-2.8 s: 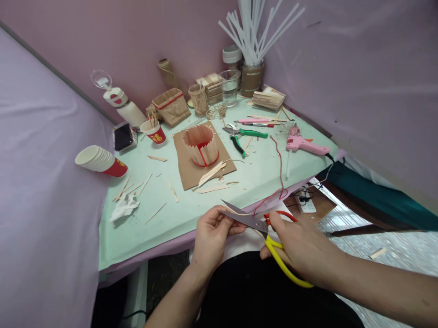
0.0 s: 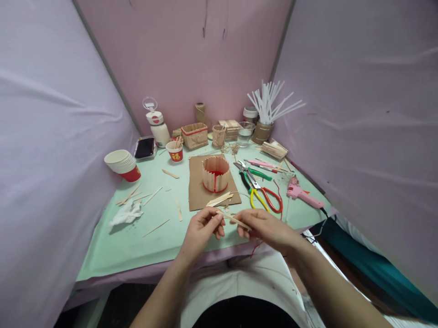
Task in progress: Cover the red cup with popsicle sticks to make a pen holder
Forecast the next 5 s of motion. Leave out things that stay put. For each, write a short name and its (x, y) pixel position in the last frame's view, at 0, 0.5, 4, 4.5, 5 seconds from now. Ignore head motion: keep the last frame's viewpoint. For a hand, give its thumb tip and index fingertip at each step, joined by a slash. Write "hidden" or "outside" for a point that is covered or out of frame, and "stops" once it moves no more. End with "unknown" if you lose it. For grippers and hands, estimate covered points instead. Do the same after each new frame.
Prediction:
trimmed popsicle stick: (233, 219) (227, 218) (215, 199) (212, 199) (215, 210)
pink hot glue gun: (300, 193) (300, 193) (260, 229) (262, 226) (264, 222)
left hand: (222, 214)/(223, 218) (223, 211)/(223, 213) (204, 195)/(204, 195) (201, 191)/(203, 192) (211, 192)/(212, 195)
right hand: (239, 212)/(234, 226) (232, 223)/(236, 234) (261, 243)/(246, 224) unknown

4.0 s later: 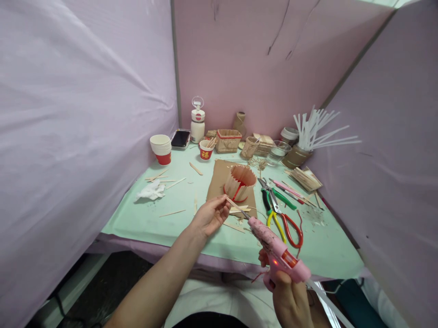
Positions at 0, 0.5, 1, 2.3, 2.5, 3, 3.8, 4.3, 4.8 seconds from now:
trimmed popsicle stick: (235, 206) (233, 204) (237, 216) (241, 219) (240, 219) (239, 217) (239, 215) (238, 212) (237, 205)
pink hot glue gun: (279, 254) (282, 251) (285, 249) (281, 246) (281, 246) (281, 248) (280, 251) (279, 251) (303, 241)
left hand: (225, 198)/(226, 198) (224, 193)/(226, 195) (238, 198)/(236, 201) (244, 203)/(244, 206) (244, 203)/(244, 205) (242, 201)/(242, 202) (241, 199)/(240, 199) (240, 195)/(239, 196) (238, 191)/(237, 191)

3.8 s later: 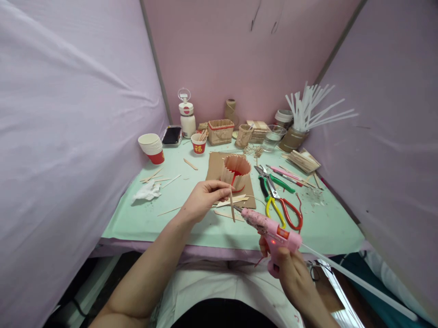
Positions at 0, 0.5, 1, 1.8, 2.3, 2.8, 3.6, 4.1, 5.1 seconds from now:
trimmed popsicle stick: (232, 206) (231, 203) (229, 197) hidden hidden (225, 180) (227, 179) hidden hidden
pink hot glue gun: (275, 236) (275, 237) (299, 223) (324, 211) stops
left hand: (233, 190)/(233, 190) (231, 186)/(232, 187) (229, 182)/(229, 182) (234, 183)/(237, 167) (223, 177)/(226, 161) (212, 172)/(217, 165) (215, 174)/(220, 172) (227, 179)/(231, 163) (234, 179)/(234, 179)
right hand: (277, 243)/(261, 247) (277, 243)/(261, 249) (300, 232)/(289, 232) (259, 179)/(257, 181) (234, 173)/(237, 178) (235, 175)/(237, 180) (234, 176)/(237, 180) (243, 183)/(233, 175) (237, 176)/(237, 176)

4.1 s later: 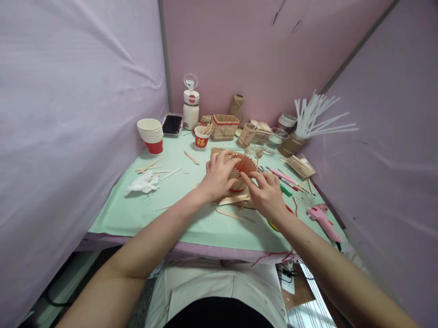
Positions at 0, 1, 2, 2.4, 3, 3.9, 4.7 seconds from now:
left hand: (234, 178)/(240, 162) (240, 178)/(239, 178) (235, 180)/(243, 175) (232, 183)/(245, 166) (234, 180)/(238, 176) (234, 180)/(241, 174) (230, 180)/(242, 168)
right hand: (251, 184)/(241, 174) (246, 176)/(245, 175) (245, 173)/(244, 175) (246, 181)/(244, 174) (243, 179)/(242, 171) (243, 181)/(242, 171) (252, 184)/(252, 170)

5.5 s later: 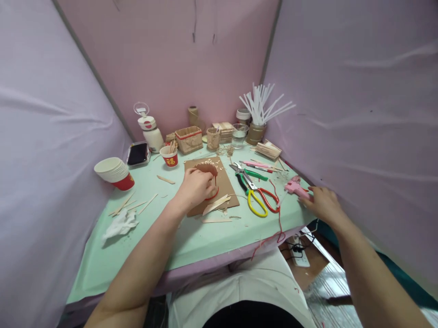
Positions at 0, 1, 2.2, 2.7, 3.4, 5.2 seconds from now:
pink hot glue gun: (297, 190) (313, 179) (225, 212) (224, 213) (224, 213) (291, 187)
right hand: (300, 196)/(307, 189) (308, 184)/(299, 183) (231, 221)/(226, 211) (231, 221)/(226, 211) (231, 221)/(226, 210) (281, 181)/(279, 173)

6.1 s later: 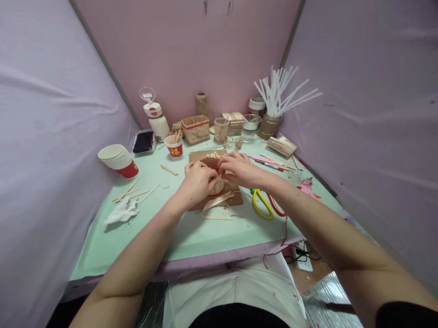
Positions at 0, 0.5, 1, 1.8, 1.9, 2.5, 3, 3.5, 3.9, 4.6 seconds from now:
left hand: (217, 178)/(219, 183) (217, 177)/(218, 182) (217, 177)/(218, 182) (221, 173)/(220, 180) (221, 173)/(220, 180) (223, 174)/(220, 181) (222, 173)/(219, 182) (224, 169)/(221, 177) (221, 170)/(217, 177) (218, 171)/(212, 155)
right hand: (224, 175)/(222, 179) (222, 175)/(220, 178) (224, 174)/(221, 179) (233, 174)/(228, 165) (233, 176)/(231, 171) (225, 183)/(226, 187) (226, 183)/(226, 187) (226, 183)/(227, 184) (226, 183)/(227, 185) (237, 169)/(229, 167)

